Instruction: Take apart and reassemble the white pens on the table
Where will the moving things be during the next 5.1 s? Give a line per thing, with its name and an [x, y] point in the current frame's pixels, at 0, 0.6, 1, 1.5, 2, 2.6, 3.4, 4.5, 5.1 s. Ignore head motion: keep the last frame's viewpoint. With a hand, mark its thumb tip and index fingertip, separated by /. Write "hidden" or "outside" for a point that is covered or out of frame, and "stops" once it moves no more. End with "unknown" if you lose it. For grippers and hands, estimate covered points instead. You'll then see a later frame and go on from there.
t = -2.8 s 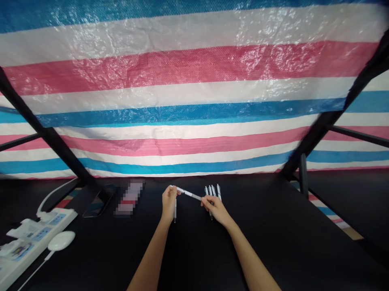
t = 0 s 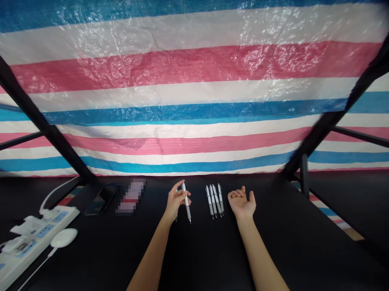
white pen with grey grip: [221, 199] [221, 199] [221, 199] [221, 199] [221, 199] [221, 199] [221, 198] [222, 185] [201, 193]
left hand: [188, 190]/[184, 180] [186, 188]/[181, 178] [186, 188]/[182, 180] [183, 187]/[178, 181] [183, 193]/[182, 186] [180, 192]/[182, 185] [180, 194]/[182, 185] [174, 186]/[177, 188] [188, 192]/[191, 188]
right hand: [250, 189]/[244, 188] [249, 191]/[244, 188] [248, 189]/[244, 188] [245, 189]/[242, 189] [242, 187]/[240, 189] [222, 189]/[221, 192] [221, 197]/[218, 196] [223, 189]/[221, 182] [208, 194]/[202, 192]

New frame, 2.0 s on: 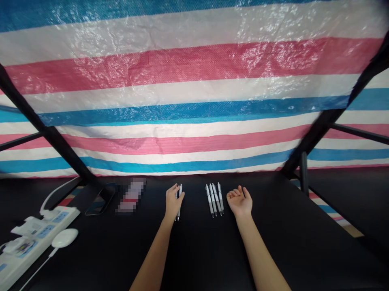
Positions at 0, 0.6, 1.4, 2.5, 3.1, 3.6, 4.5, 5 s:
white pen with grey grip: [221, 198] [221, 198] [221, 197] [221, 184] [200, 192] [197, 190] stops
left hand: [183, 192]/[182, 185] [180, 191]/[182, 185] [180, 193]/[182, 185] [174, 185]/[177, 188] [188, 191]/[191, 187] [181, 188]/[184, 189] [178, 186]/[182, 190] [176, 185]/[181, 194]
right hand: [242, 186]/[240, 188] [221, 188]/[221, 191] [221, 196]/[218, 194] [223, 187]/[221, 180] [208, 193]/[202, 191] [211, 190]/[207, 189] [206, 194]/[202, 191] [214, 187]/[210, 198]

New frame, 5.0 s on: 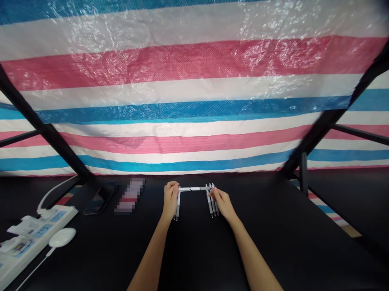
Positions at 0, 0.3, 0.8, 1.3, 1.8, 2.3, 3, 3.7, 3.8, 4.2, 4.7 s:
left hand: [176, 184]/[180, 194] [177, 185]/[181, 195] [179, 186]/[181, 197] [179, 187]/[181, 197] [178, 186]/[179, 197] [174, 185]/[179, 188] [168, 184]/[173, 186] [176, 185]/[174, 197] [177, 186]/[175, 198] [178, 186]/[181, 196] [180, 187]/[179, 199]
right hand: [214, 187]/[210, 198] [210, 190]/[210, 193] [210, 194]/[212, 179] [211, 193]/[213, 178] [209, 193]/[206, 187] [208, 194]/[206, 192] [213, 190]/[211, 188] [206, 193]/[205, 191] [205, 194]/[203, 192] [205, 194]/[203, 192] [208, 190]/[204, 195]

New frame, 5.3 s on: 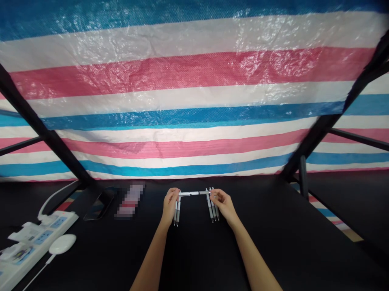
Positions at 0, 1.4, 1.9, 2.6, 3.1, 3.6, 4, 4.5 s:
white pen with grey grip: [194, 193] [194, 194] [194, 195] [194, 196] [194, 196] [195, 197] [192, 196] [187, 198]
left hand: [178, 190]/[177, 202] [177, 190]/[175, 202] [177, 190]/[176, 202] [177, 190]/[175, 202] [178, 190]/[176, 202] [179, 190]/[177, 203] [176, 189]/[176, 200] [186, 193]/[176, 185]
right hand: [209, 196]/[209, 192] [212, 193]/[209, 197] [209, 195]/[209, 198] [208, 197]/[208, 197] [209, 194]/[212, 205] [210, 193]/[214, 208] [207, 196]/[208, 208] [192, 212]/[198, 221]

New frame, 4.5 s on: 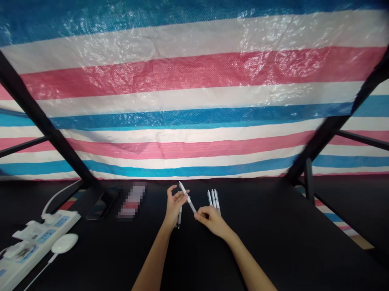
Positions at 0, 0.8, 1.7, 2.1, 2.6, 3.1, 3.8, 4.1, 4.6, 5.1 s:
white pen with grey grip: [188, 200] [190, 208] [190, 208] [189, 205] [189, 207] [189, 208] [189, 207] [190, 207] [187, 203] [184, 204]
left hand: [187, 194]/[178, 186] [192, 200]/[185, 185] [192, 200]/[186, 185] [191, 199]/[183, 183] [192, 200]/[185, 185] [192, 200]/[185, 186] [191, 199]/[184, 185] [192, 200]/[185, 187] [189, 198]/[181, 182] [186, 201]/[188, 191]
right hand: [194, 214]/[200, 223] [223, 189]/[221, 200] [232, 188]/[229, 194] stops

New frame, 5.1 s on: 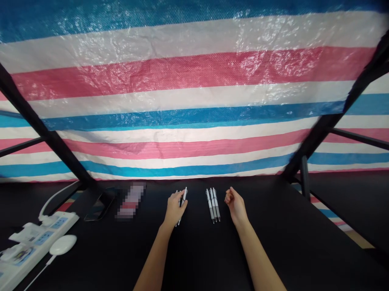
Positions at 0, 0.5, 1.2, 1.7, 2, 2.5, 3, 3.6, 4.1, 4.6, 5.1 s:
white pen with grey grip: [216, 205] [216, 205] [216, 205] [218, 205] [215, 195] [201, 202] [202, 202] [197, 196] stops
left hand: [185, 201]/[187, 191] [181, 200]/[185, 192] [179, 201]/[185, 191] [179, 199]/[183, 191] [177, 192]/[178, 188] [189, 197]/[192, 196] [189, 197]/[191, 196] [181, 192]/[184, 194] [181, 191]/[183, 197] stops
right hand: [230, 186]/[228, 193] [229, 187]/[227, 193] [217, 201]/[216, 200] [218, 202]/[214, 197] [216, 195]/[215, 187] [205, 200]/[201, 198] [208, 198]/[205, 195] [211, 195]/[211, 203] [210, 197]/[206, 198] [211, 196]/[207, 199] [210, 195]/[210, 206]

